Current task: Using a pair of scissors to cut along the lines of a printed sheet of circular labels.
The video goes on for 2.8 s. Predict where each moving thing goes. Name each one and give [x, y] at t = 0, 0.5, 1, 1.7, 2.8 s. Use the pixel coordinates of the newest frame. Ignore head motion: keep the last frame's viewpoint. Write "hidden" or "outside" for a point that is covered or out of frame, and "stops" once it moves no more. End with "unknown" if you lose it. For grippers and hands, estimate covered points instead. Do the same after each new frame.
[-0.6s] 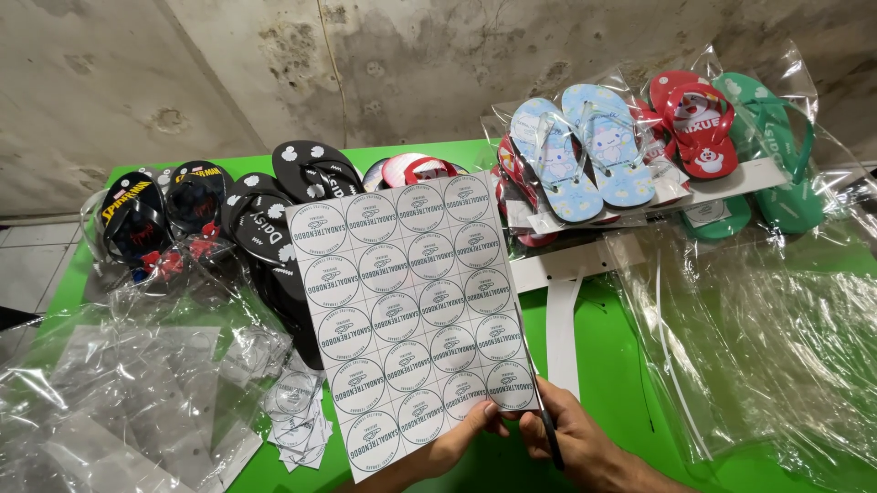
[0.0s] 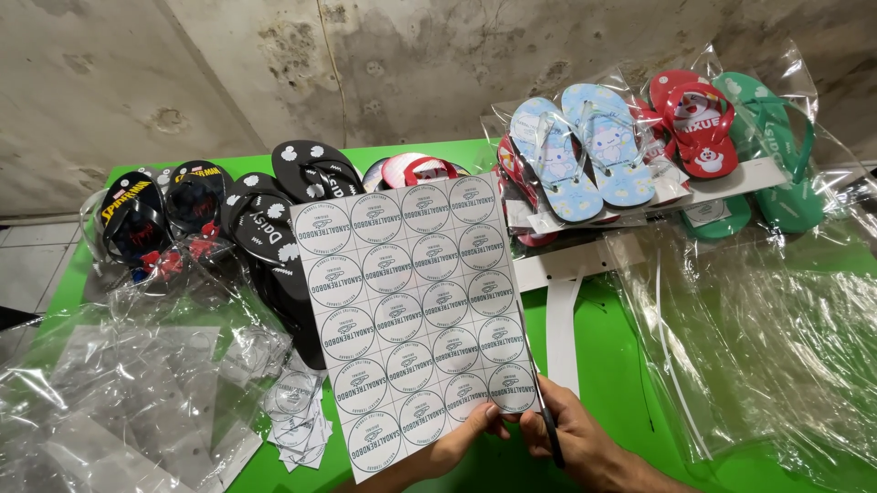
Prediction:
printed sheet of circular labels: [414, 318] [418, 320] [421, 324] [423, 325] [432, 324]

